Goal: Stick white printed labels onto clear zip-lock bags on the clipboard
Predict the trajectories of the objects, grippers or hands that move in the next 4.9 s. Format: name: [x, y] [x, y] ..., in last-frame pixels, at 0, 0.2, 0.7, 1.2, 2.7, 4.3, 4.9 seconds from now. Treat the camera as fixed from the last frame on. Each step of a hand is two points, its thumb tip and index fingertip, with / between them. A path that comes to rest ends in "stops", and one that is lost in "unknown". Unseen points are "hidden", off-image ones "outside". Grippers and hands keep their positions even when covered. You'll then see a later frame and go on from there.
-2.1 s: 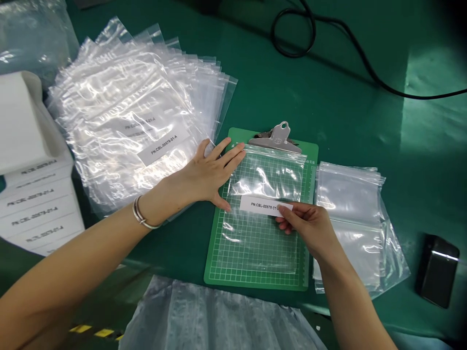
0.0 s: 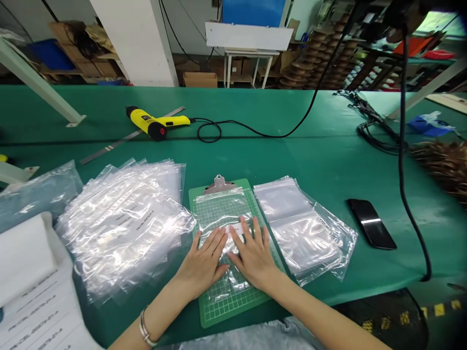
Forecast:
clear zip-lock bag: [228, 240] [228, 240] [231, 256] [224, 215] [134, 231] stops
white printed label: [233, 230] [233, 230] [230, 245] [218, 216] [139, 226] stops
left hand: [228, 263]/[230, 236] [230, 268]/[231, 240] [210, 221]/[206, 218] [199, 194]/[188, 190] outside unknown
right hand: [231, 251]/[229, 227] [245, 244]/[244, 221] [249, 256]/[248, 231] [233, 229]/[235, 213] [195, 290]/[192, 281] outside [271, 270]/[258, 269]

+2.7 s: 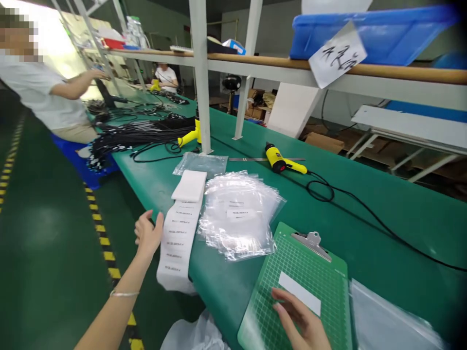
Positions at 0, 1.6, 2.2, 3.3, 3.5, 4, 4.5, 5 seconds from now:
clear zip-lock bag: hidden hidden outside [313, 326] [315, 306] [310, 291] [306, 283] [305, 285]
white printed label: hidden [122, 257] outside [366, 345] [334, 308] [336, 298] [336, 290] [335, 289]
left hand: [167, 213]/[161, 209] [129, 262]/[133, 260] [295, 306]/[290, 293] outside/[285, 335] [292, 342]/[302, 302] [288, 261]/[294, 234] [286, 267]/[292, 236] [277, 273]/[294, 239]
right hand: [267, 297]/[259, 288] [192, 281]/[194, 260] outside outside [356, 327]/[342, 319] [353, 314]/[344, 310] [350, 304]/[341, 300] [348, 304]/[342, 301]

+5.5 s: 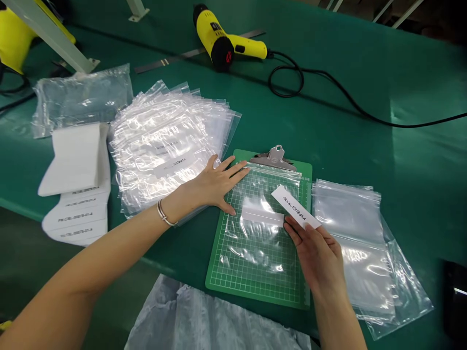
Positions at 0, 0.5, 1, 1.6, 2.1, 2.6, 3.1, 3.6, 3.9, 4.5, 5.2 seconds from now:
white printed label: [296, 208] [295, 208] [295, 208] [290, 211] [267, 216] [267, 217] [267, 217] [266, 217] [266, 217] [264, 216] [268, 216]
right hand: [306, 220]/[302, 215] [304, 222]/[303, 216] [306, 220]/[301, 214] [302, 213]/[297, 215] [275, 214]/[271, 220] [274, 216]/[270, 219] [274, 216]/[270, 217] [273, 215]/[269, 215] [272, 215]/[268, 215] [272, 214]/[267, 215] [277, 212]/[268, 214]

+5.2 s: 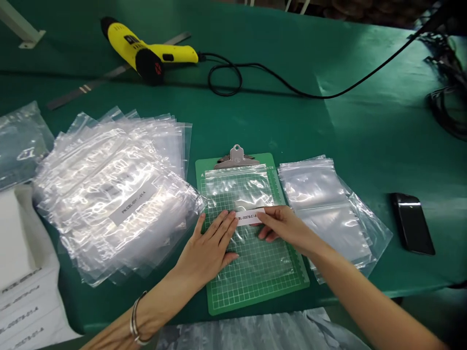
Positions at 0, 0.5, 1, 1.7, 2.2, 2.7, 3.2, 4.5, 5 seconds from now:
clear zip-lock bag: [244, 222] [244, 222] [244, 222] [244, 222] [230, 195] [126, 226] [127, 213] stops
white printed label: [249, 217] [250, 217] [248, 221] [248, 221] [222, 192] [134, 208] [131, 203] stops
long white strip of labels: [20, 277] [20, 277] [20, 277] [20, 277] [20, 277] [20, 277] [20, 277] [13, 348] outside
left hand: [236, 250]/[237, 220] [235, 249]/[238, 220] [232, 246]/[238, 220] [223, 191]/[215, 181] [180, 158]/[160, 160] outside [94, 168]/[67, 146] outside outside
right hand: [254, 212]/[248, 216] [264, 202]/[250, 215] [237, 241]/[236, 213] [261, 241]/[263, 217] [249, 225]/[247, 211] [184, 250]/[189, 231] [202, 252]/[196, 229] outside outside

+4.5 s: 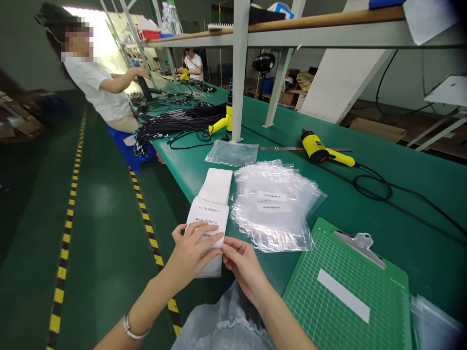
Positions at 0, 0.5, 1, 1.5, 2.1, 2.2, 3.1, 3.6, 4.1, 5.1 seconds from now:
clear zip-lock bag: hidden hidden hidden hidden hidden hidden outside outside outside [346, 302]
white printed label: [208, 236] [205, 241] [209, 250] [201, 241] [240, 244] [263, 252] outside outside outside [376, 306]
long white strip of labels: [210, 214] [209, 216] [212, 217] [209, 219] [214, 204] stops
left hand: [216, 245]/[222, 237] [216, 248]/[227, 236] [215, 248]/[226, 242] [194, 234]/[200, 235] [244, 257]/[251, 254] [272, 279]/[278, 268] outside outside outside [330, 266]/[342, 236]
right hand: [220, 244]/[213, 243] [216, 252]/[207, 243] [218, 261]/[207, 252] [219, 257]/[216, 265] [254, 259]/[242, 256] [275, 261]/[265, 262] outside unknown

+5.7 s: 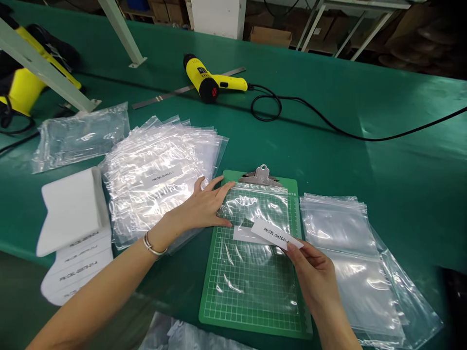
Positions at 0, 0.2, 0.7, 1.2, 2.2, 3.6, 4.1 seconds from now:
white printed label: [276, 234] [273, 235] [276, 236] [276, 236] [264, 238] stops
left hand: [234, 225]/[236, 183] [234, 229]/[236, 183] [233, 232]/[239, 188] [233, 232]/[238, 188] [232, 232]/[238, 188] [225, 240]/[239, 188] [226, 239]/[240, 187]
right hand: [288, 243]/[285, 237] [286, 244]/[284, 237] [287, 244]/[287, 237] [288, 244]/[287, 237] [274, 239]/[274, 238] [273, 235]/[272, 235] [273, 234]/[273, 235]

